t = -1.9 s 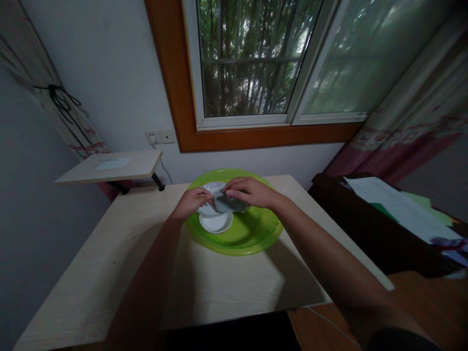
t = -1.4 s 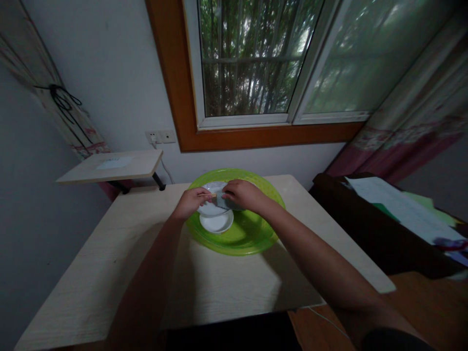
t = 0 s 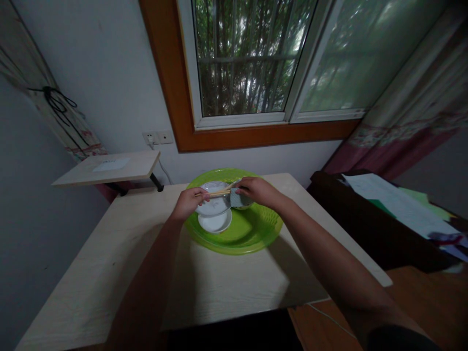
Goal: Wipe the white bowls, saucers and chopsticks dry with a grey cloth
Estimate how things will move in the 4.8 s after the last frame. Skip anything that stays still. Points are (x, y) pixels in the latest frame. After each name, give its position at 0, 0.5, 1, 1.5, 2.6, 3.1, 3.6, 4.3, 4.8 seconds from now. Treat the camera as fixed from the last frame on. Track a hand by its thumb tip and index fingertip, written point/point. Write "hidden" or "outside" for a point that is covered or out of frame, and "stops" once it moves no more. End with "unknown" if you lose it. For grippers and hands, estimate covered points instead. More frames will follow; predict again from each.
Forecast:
grey cloth: (239, 199) (235, 200) (220, 205) (243, 200) (244, 202) (230, 204) (230, 206) (233, 206) (236, 204)
pair of wooden chopsticks: (223, 192) (221, 193) (211, 196) (223, 195) (224, 195) (218, 196) stops
right hand: (237, 191)/(235, 191) (234, 193)/(232, 192) (218, 197)/(219, 197) (242, 192)/(241, 194) (239, 194)/(238, 195) (227, 197)/(227, 197) (227, 197)/(226, 196) (229, 197)/(228, 197) (232, 197)/(232, 197)

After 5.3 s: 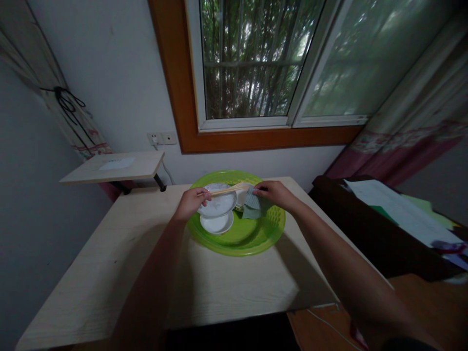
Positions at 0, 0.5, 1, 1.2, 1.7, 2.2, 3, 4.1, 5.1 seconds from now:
grey cloth: (254, 205) (238, 200) (235, 194) (231, 209) (228, 217) (243, 198) (222, 198) (246, 198) (244, 200)
pair of wooden chopsticks: (228, 191) (223, 188) (231, 198) (228, 213) (227, 225) (224, 214) (210, 195) (222, 195) (221, 195)
left hand: (210, 194)/(210, 196) (214, 193)/(213, 194) (214, 191)/(215, 195) (213, 190)/(214, 192) (216, 197)/(213, 199) (212, 192)/(207, 194) (207, 190)/(202, 191) (209, 192)/(206, 195) (207, 191)/(204, 195)
right hand: (253, 192)/(253, 194) (238, 187)/(235, 186) (235, 181)/(235, 182) (225, 195)/(225, 196) (216, 210)/(217, 212) (237, 181)/(238, 184) (222, 199)/(223, 194) (245, 196)/(244, 196) (240, 198)/(239, 196)

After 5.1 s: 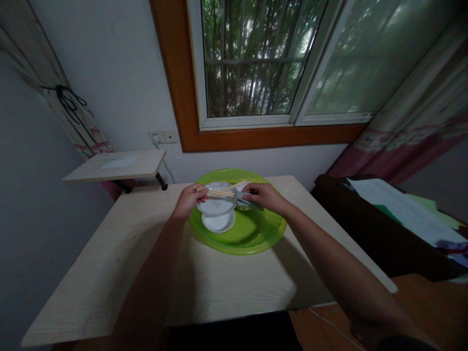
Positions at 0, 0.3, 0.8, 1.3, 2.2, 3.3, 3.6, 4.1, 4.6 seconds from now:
grey cloth: (246, 199) (244, 200) (225, 206) (243, 200) (230, 209) (259, 195) (240, 192) (224, 204) (225, 205)
pair of wooden chopsticks: (222, 193) (223, 195) (207, 194) (221, 195) (214, 196) (228, 201) (226, 203) (216, 197) (216, 197)
right hand: (242, 197)/(241, 194) (241, 200)/(240, 197) (221, 199)/(217, 195) (241, 199)/(238, 194) (228, 202)/(222, 199) (258, 183)/(256, 181) (236, 184)/(235, 182) (224, 201)/(222, 200) (227, 204)/(225, 200)

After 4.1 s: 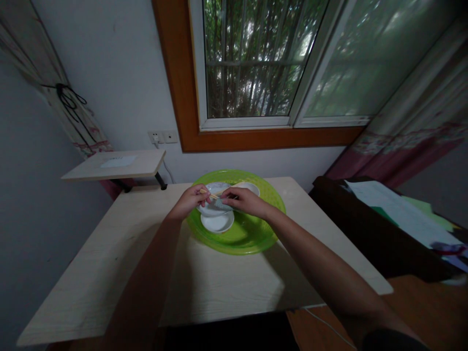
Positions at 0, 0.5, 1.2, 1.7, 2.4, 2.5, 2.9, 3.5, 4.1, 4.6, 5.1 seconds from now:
grey cloth: (223, 204) (224, 205) (247, 207) (252, 211) (251, 191) (245, 193) (225, 206) (238, 207) (244, 214) (241, 196) (233, 193)
pair of wooden chopsticks: (216, 197) (215, 197) (223, 197) (222, 196) (226, 203) (228, 205) (215, 198) (220, 198) (222, 199) (228, 204) (230, 206)
left hand: (211, 194)/(208, 196) (212, 193)/(207, 196) (207, 189)/(203, 192) (204, 187)/(200, 191) (210, 193)/(207, 195) (211, 195)/(209, 195) (214, 198)/(212, 195) (209, 191)/(206, 191) (210, 190)/(207, 191) (211, 192)/(208, 192) (214, 194)/(210, 195)
right hand: (224, 202)/(222, 200) (226, 204)/(225, 200) (243, 206)/(242, 203) (242, 204)/(243, 201) (248, 179)/(251, 178) (241, 181)/(243, 180) (222, 204)/(219, 197) (234, 206)/(234, 202) (234, 206)/(236, 202) (233, 181)/(237, 181) (229, 178)/(231, 176)

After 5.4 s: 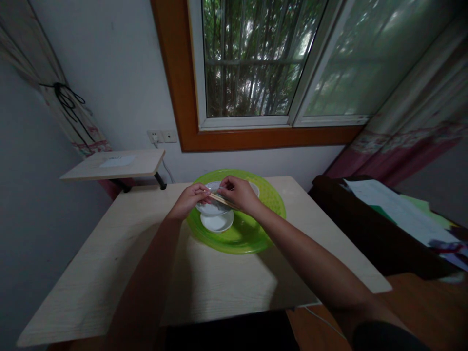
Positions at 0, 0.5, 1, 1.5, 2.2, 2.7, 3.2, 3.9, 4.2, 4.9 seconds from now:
grey cloth: (223, 198) (223, 200) (220, 204) (219, 205) (237, 205) (239, 204) (218, 206) (238, 205) (247, 207) (231, 206)
pair of wooden chopsticks: (219, 199) (220, 198) (208, 192) (208, 193) (217, 192) (218, 193) (207, 193) (216, 192) (221, 193) (216, 195)
left hand: (212, 193)/(209, 193) (212, 193)/(209, 193) (212, 192)/(208, 191) (213, 195)/(209, 194) (204, 186)/(201, 188) (206, 188)/(202, 189) (213, 195)/(210, 194) (202, 186)/(199, 188) (201, 184)/(199, 187) (212, 192)/(208, 192)
right hand: (220, 190)/(221, 188) (220, 188)/(220, 185) (220, 198)/(220, 194) (220, 199)/(219, 195) (237, 199)/(236, 196) (237, 199)/(237, 195) (219, 198)/(218, 195) (236, 200)/(235, 197) (245, 201)/(245, 198) (231, 201)/(229, 197)

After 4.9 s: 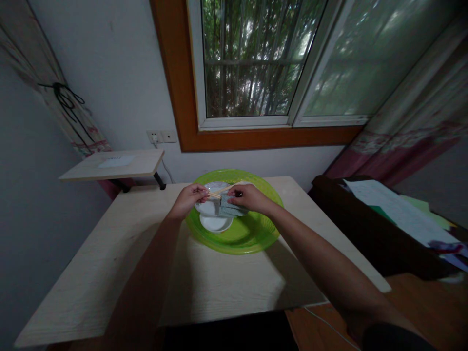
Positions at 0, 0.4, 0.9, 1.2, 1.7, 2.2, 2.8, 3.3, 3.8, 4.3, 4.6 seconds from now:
grey cloth: (230, 206) (219, 207) (242, 208) (260, 207) (248, 184) (231, 194) (219, 202) (220, 204) (244, 203) (260, 201) (260, 207)
pair of wooden chopsticks: (215, 195) (207, 194) (220, 196) (225, 195) (229, 204) (230, 204) (238, 212) (209, 196) (221, 195) (226, 195) (229, 217)
left hand: (210, 192)/(207, 192) (212, 196)/(209, 195) (204, 188)/(201, 189) (204, 187)/(200, 188) (209, 193)/(206, 191) (211, 198)/(210, 193) (211, 198)/(209, 195) (210, 195)/(206, 192) (205, 190)/(200, 188) (201, 185)/(199, 185) (204, 187)/(203, 187)
right hand: (230, 201)/(228, 197) (219, 200)/(218, 197) (241, 205)/(241, 202) (257, 201)/(258, 199) (247, 178)/(249, 178) (228, 190)/(228, 191) (220, 203)/(218, 198) (222, 204)/(218, 200) (244, 203)/(240, 199) (260, 200)/(255, 198) (261, 206)/(256, 205)

